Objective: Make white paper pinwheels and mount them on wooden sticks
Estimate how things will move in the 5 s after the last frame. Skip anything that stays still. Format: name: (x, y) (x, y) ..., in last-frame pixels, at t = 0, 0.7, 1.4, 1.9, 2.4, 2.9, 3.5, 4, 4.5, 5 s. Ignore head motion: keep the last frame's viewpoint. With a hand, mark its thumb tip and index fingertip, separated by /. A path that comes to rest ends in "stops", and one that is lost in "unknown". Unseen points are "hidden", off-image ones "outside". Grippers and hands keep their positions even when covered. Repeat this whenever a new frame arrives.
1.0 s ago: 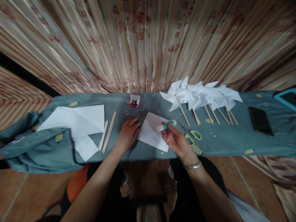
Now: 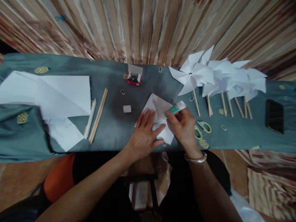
green and white glue stick: (175, 110) (169, 106) (167, 110) (170, 111) (173, 111) (174, 108) (171, 108) (167, 110) (168, 113) (189, 106)

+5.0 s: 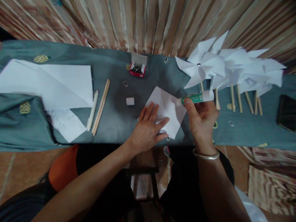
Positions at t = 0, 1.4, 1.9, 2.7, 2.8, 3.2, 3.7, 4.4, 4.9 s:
green and white glue stick: (196, 99) (163, 106) (161, 108) (136, 99) (131, 101) stops
small white glue cap: (130, 101) (144, 109) (144, 110) (123, 105) (120, 105) stops
left hand: (168, 136)/(169, 121) (146, 115)/(148, 106) (145, 115)/(148, 107) (138, 115)/(137, 99) (153, 129)/(156, 119) (162, 133)/(164, 128) (163, 130)/(163, 126) (160, 127)/(162, 125) (160, 126)/(162, 125)
right hand: (185, 101)/(186, 100) (166, 105)/(165, 105) (164, 107)/(162, 107) (178, 116)/(174, 114) (177, 120)/(172, 116) (178, 125)/(169, 121) (172, 124)/(171, 124) (166, 118)/(166, 120) (165, 118)/(166, 119)

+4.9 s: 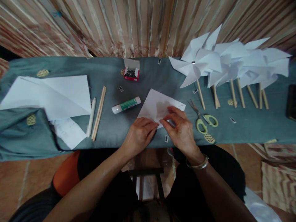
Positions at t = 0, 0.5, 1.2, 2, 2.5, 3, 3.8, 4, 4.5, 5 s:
white paper square with diagonal cuts: (160, 112) (159, 112) (160, 111) (159, 111) (157, 113) (158, 114) (160, 115) (160, 115) (162, 118) (161, 120)
left hand: (157, 129)/(159, 127) (157, 128)/(159, 127) (159, 133)/(158, 129) (157, 129)/(156, 129) (157, 130)/(156, 129) (157, 130)/(157, 127) (156, 131)/(154, 131) (156, 130)/(154, 131) (154, 131)/(153, 130) (155, 134)/(157, 127)
right hand: (161, 120)/(162, 120) (162, 121)/(157, 116) (162, 127)/(156, 117) (161, 128)/(154, 118) (161, 129)/(153, 117) (165, 133)/(155, 120) (175, 116)/(173, 105) (175, 114)/(176, 104) (183, 114)/(182, 109) (179, 127)/(178, 121)

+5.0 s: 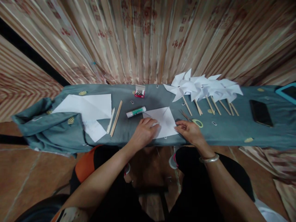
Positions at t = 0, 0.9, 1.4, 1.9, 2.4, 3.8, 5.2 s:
left hand: (157, 130)/(159, 127) (160, 139)/(160, 140) (162, 142)/(162, 142) (162, 143)/(161, 142) (161, 142)/(161, 142) (162, 142)/(163, 140) (162, 143)/(165, 140)
right hand: (175, 128)/(175, 124) (175, 137)/(172, 130) (171, 129)/(170, 128) (166, 127)/(166, 128) (165, 127)/(165, 128) (167, 127)/(165, 128) (167, 128)/(168, 131)

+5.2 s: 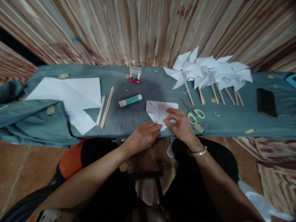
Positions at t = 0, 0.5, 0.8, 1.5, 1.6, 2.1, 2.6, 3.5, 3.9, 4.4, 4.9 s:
left hand: (159, 135)/(162, 133) (158, 135)/(162, 134) (158, 135)/(161, 133) (161, 134)/(161, 130) (162, 134)/(162, 130) (162, 132)/(167, 128) (154, 129)/(160, 127) (166, 135)/(166, 132) (162, 133)/(162, 132) (163, 136)/(163, 134) (164, 136)/(167, 131)
right hand: (165, 120)/(166, 123) (164, 120)/(161, 118) (165, 122)/(159, 119) (164, 127)/(156, 120) (164, 127)/(156, 120) (173, 118)/(164, 110) (177, 109)/(174, 105) (182, 124)/(180, 123) (181, 132)/(175, 126) (172, 123)/(172, 125) (170, 121)/(168, 124)

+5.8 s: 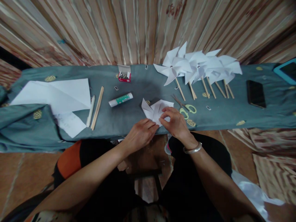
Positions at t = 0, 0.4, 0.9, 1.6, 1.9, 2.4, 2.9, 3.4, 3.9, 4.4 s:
left hand: (157, 131)/(158, 129) (156, 132)/(158, 129) (157, 132)/(158, 130) (156, 133)/(157, 130) (157, 132)/(156, 129) (156, 135)/(158, 129) (154, 134)/(157, 128) (153, 131)/(158, 126) (151, 126)/(153, 126) (149, 123)/(152, 119)
right hand: (162, 118)/(161, 121) (161, 118)/(159, 118) (161, 119)/(156, 117) (159, 123)/(155, 117) (160, 123)/(154, 118) (160, 125)/(155, 118) (157, 123)/(154, 117) (172, 113)/(167, 105) (169, 107)/(167, 102) (172, 113)/(170, 110)

